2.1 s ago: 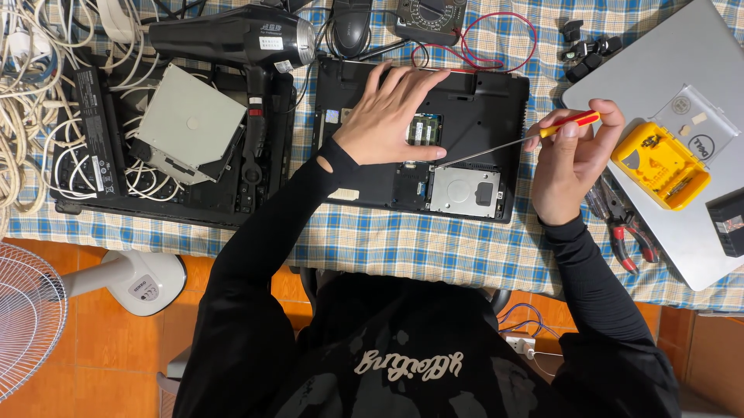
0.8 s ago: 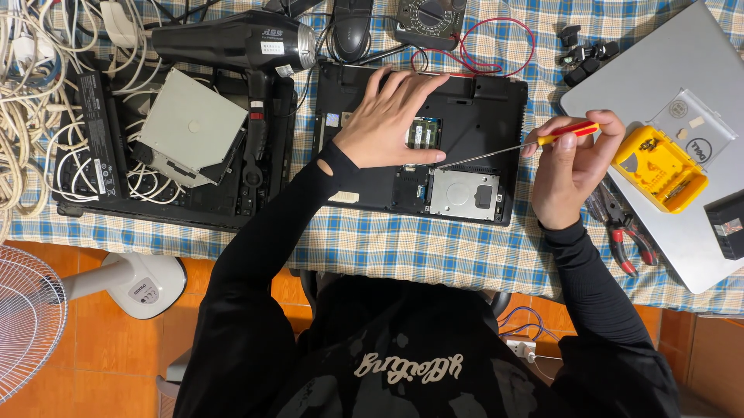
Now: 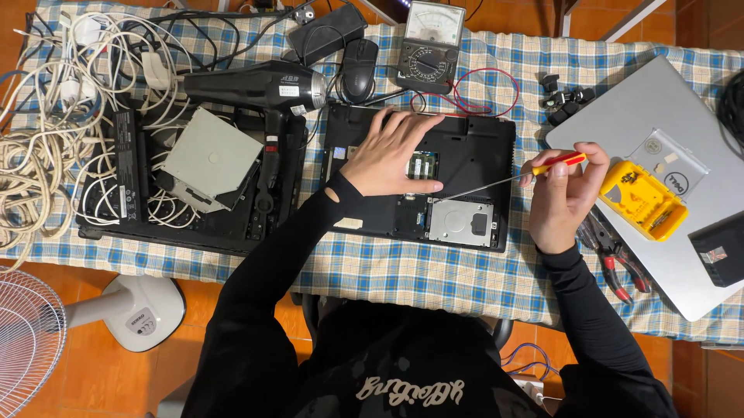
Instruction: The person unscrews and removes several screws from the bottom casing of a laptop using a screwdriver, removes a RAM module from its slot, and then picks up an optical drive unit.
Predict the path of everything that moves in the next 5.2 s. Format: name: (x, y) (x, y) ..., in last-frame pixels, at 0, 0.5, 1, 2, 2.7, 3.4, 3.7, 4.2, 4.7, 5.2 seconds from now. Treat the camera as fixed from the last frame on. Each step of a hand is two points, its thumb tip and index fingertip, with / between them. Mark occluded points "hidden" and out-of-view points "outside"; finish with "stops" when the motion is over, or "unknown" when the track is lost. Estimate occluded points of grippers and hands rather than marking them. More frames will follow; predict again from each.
red and yellow screwdriver: (536, 171) (538, 170) (539, 171) (543, 170) (541, 171) (559, 163) stops
right hand: (558, 165)/(574, 153) (558, 166)/(574, 151) (559, 167)/(575, 151) (567, 164)/(583, 148) (563, 164)/(577, 153) (583, 157)/(598, 146) (587, 155)/(602, 143) stops

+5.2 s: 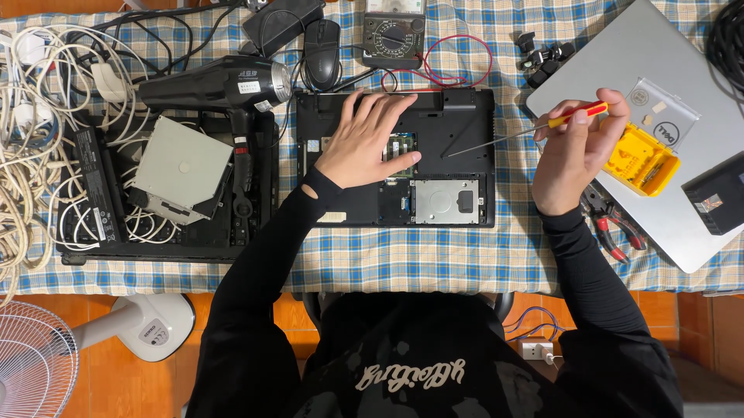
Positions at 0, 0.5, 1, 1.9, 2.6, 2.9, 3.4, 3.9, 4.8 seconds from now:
red and yellow screwdriver: (553, 123) (554, 130) (523, 139) (517, 140) (512, 141) stops
right hand: (582, 113)/(596, 99) (584, 119)/(597, 106) (549, 129)/(559, 114) (541, 128)/(552, 116) (535, 129)/(544, 118) (530, 129)/(541, 118) (532, 128)/(540, 118) (532, 130)/(540, 116) (532, 135)/(541, 120)

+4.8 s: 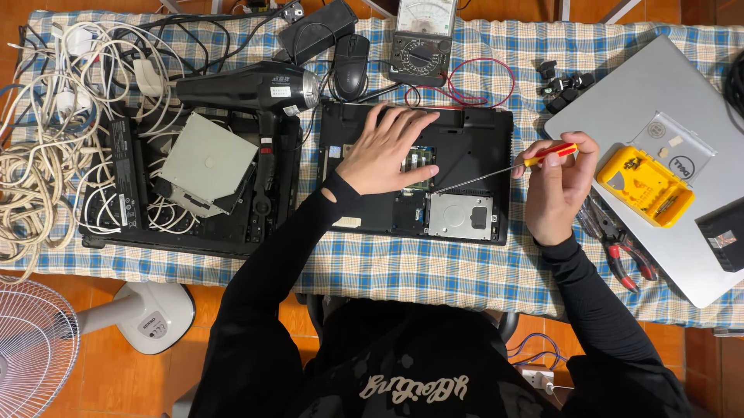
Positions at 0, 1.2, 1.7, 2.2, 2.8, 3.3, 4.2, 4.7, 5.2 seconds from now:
red and yellow screwdriver: (529, 163) (527, 161) (524, 161) (531, 158) (550, 148) (549, 152) (552, 149) (548, 145) (558, 142)
right hand: (551, 156)/(561, 142) (548, 153)/(560, 142) (544, 153)/(557, 143) (553, 148)/(564, 138) (576, 140)/(589, 129) (575, 145)/(588, 133) (578, 136)/(590, 126) (574, 133)/(584, 121) (585, 133)/(595, 121)

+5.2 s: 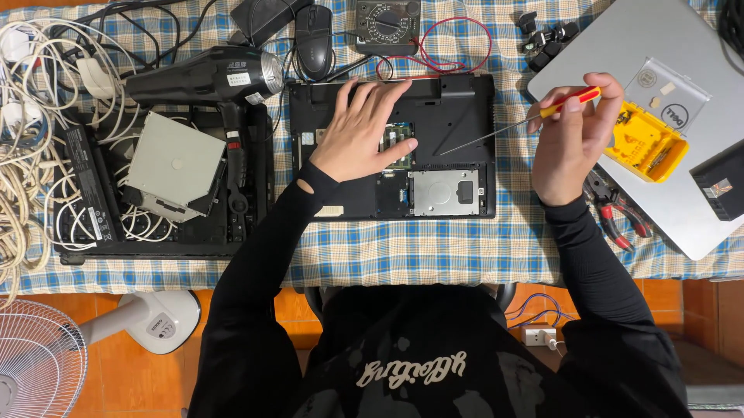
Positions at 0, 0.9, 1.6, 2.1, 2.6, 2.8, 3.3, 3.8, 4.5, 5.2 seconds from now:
red and yellow screwdriver: (545, 113) (541, 120) (548, 106) (507, 97) (501, 108) (499, 110) (489, 109) (454, 129) (446, 132) (428, 169)
left hand: (415, 143)/(405, 80) (412, 144)/(403, 79) (402, 224)/(415, 127) (403, 222)/(406, 114) (402, 221)/(411, 117) (408, 214)/(412, 117) (405, 198)/(407, 112) stops
right hand: (573, 100)/(583, 86) (570, 108)/(580, 94) (574, 97)/(599, 78) (527, 85)/(552, 59) (520, 99)/(542, 71) (518, 101)/(539, 75) (506, 100)/(527, 71) (460, 127)/(466, 98) (446, 135)/(450, 110) (430, 177)/(424, 165)

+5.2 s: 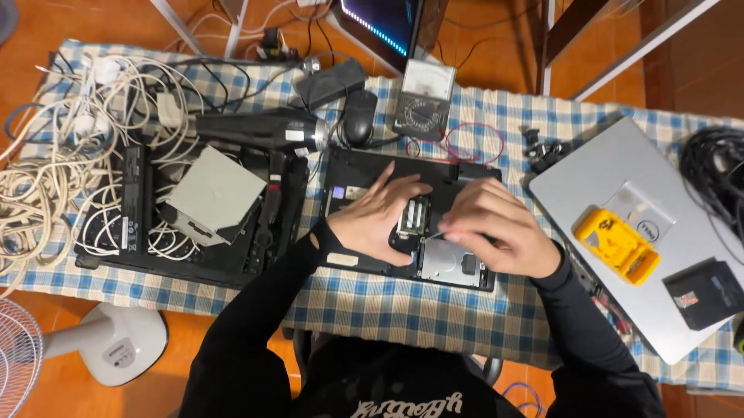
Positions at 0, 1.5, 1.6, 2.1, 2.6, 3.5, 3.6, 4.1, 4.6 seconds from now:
left hand: (408, 262)/(423, 186) (407, 263)/(423, 191) (407, 264)/(423, 192) (406, 268)/(423, 193) (402, 280)/(422, 194) stops
right hand: (447, 239)/(444, 228) (455, 237)/(444, 224) (453, 237)/(444, 226) (460, 237)/(444, 227) (460, 246)/(445, 231) (457, 264)/(443, 245) (454, 256)/(443, 237) (457, 260)/(445, 243) (459, 260)/(444, 243)

